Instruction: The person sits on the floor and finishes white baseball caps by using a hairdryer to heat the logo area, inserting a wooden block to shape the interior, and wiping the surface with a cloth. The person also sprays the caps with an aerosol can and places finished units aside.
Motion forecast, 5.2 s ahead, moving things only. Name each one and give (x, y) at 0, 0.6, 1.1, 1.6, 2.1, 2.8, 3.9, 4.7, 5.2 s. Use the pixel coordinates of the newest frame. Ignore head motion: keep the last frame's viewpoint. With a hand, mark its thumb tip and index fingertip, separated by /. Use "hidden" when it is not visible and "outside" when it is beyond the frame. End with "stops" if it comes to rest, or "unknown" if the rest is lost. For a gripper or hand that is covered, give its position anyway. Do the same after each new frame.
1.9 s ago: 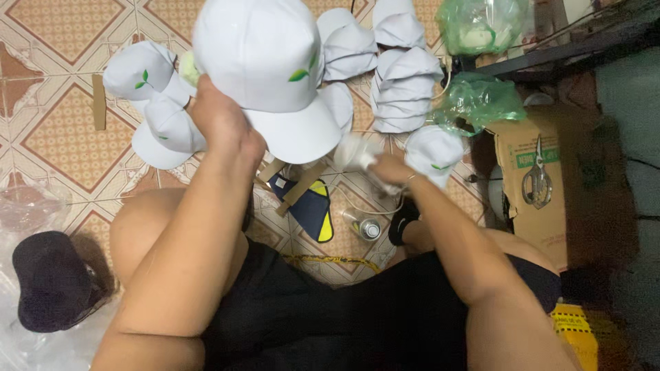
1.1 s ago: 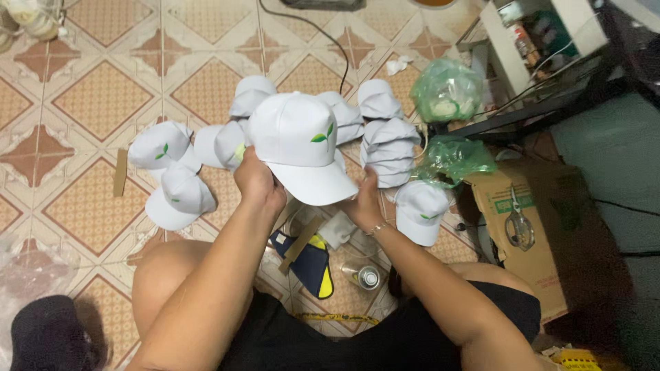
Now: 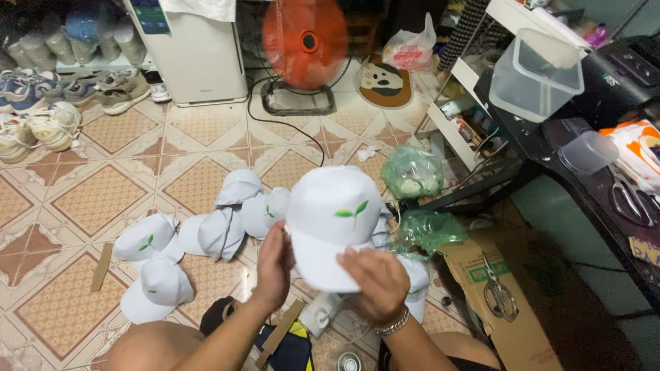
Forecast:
white cap with green sprout logo: (332, 222) (327, 225) (378, 224) (346, 205) (282, 225) (243, 212) (278, 216) (274, 219) (275, 207)
silver aerosol can: (349, 362) (349, 362) (349, 362) (349, 362) (349, 362) (338, 347) (383, 274) (388, 270) (391, 281)
bundle of green, brown and striped plush items: hidden (278, 250) (322, 275) (275, 328) (284, 318) stops
left hand: (284, 233)/(295, 220) (328, 264)/(324, 242) (317, 283)/(326, 269) (289, 265)/(315, 244) (244, 222)/(273, 209) (174, 224)/(220, 203) (252, 233)/(259, 197) (241, 219)/(264, 199) (232, 231)/(265, 198)
right hand: (351, 268)/(343, 253) (350, 253)/(350, 242) (401, 211)/(406, 213) (355, 264)/(350, 256) (305, 272)/(291, 256) (337, 365)/(329, 335) (417, 257)/(395, 209) (425, 229)/(424, 194) (425, 241)/(422, 192)

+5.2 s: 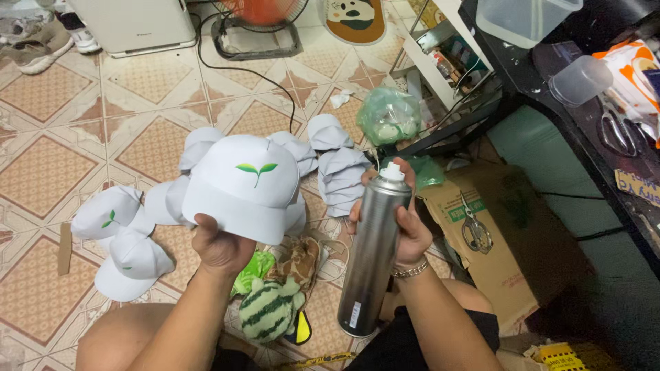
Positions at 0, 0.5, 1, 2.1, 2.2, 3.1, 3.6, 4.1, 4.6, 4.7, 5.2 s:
white cap with green sprout logo: (244, 185) (247, 185) (250, 188) (260, 193) (260, 193) (283, 196) (281, 196) (267, 193) (198, 179) (200, 178) (169, 182)
silver aerosol can: (373, 250) (364, 233) (337, 244) (357, 235) (341, 252) (357, 240) (320, 245) (326, 233) (321, 266) (318, 268) (303, 277)
left hand: (198, 219)/(232, 176) (204, 221)/(240, 177) (193, 225)/(239, 175) (204, 237)/(245, 181) (206, 237)/(245, 182) (270, 268)/(284, 233) (284, 267)/(290, 223) (268, 251)/(279, 219) (205, 185)/(212, 170) (207, 183)/(210, 166) (190, 201)/(183, 182)
right hand: (406, 208)/(400, 155) (349, 209)/(377, 164) (315, 226)/(329, 187) (333, 214)/(354, 177) (319, 237)/(335, 199) (329, 225)/(347, 189) (309, 241)/(319, 207) (318, 222)/(333, 190) (326, 266)/(330, 237) (329, 283)/(328, 255) (337, 316)/(336, 283)

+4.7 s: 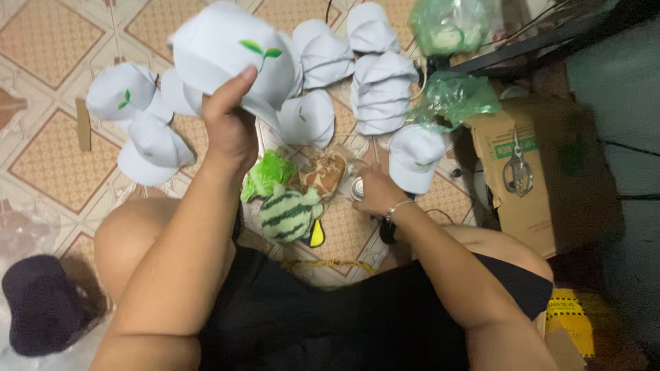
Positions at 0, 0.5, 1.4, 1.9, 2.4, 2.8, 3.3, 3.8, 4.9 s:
white cap with green sprout logo: (233, 62) (195, 62) (90, 65) (57, 22) (294, 212) (377, 253) (356, 290) (360, 265) (379, 270)
silver aerosol can: (360, 191) (343, 199) (343, 199) (343, 199) hidden hidden hidden hidden hidden
brown cardboard strip: hidden hidden hidden (301, 52) (327, 124) (351, 191) (387, 290) (343, 246) (359, 286)
left hand: (242, 70)/(243, 47) (223, 93)/(211, 65) (41, 104)/(83, 64) (208, 90)/(109, 34) (368, 331)/(346, 244) (341, 321)/(336, 261) (394, 348)/(414, 310) (350, 295)/(336, 281) (339, 310)/(339, 302)
right hand: (356, 201)/(359, 174) (357, 232)/(359, 201) (280, 143)/(279, 140) (330, 95)/(337, 68) (453, 160)/(440, 128) (437, 207)/(422, 176) (374, 287)/(364, 273) (376, 264)/(370, 247) (373, 280)/(370, 275)

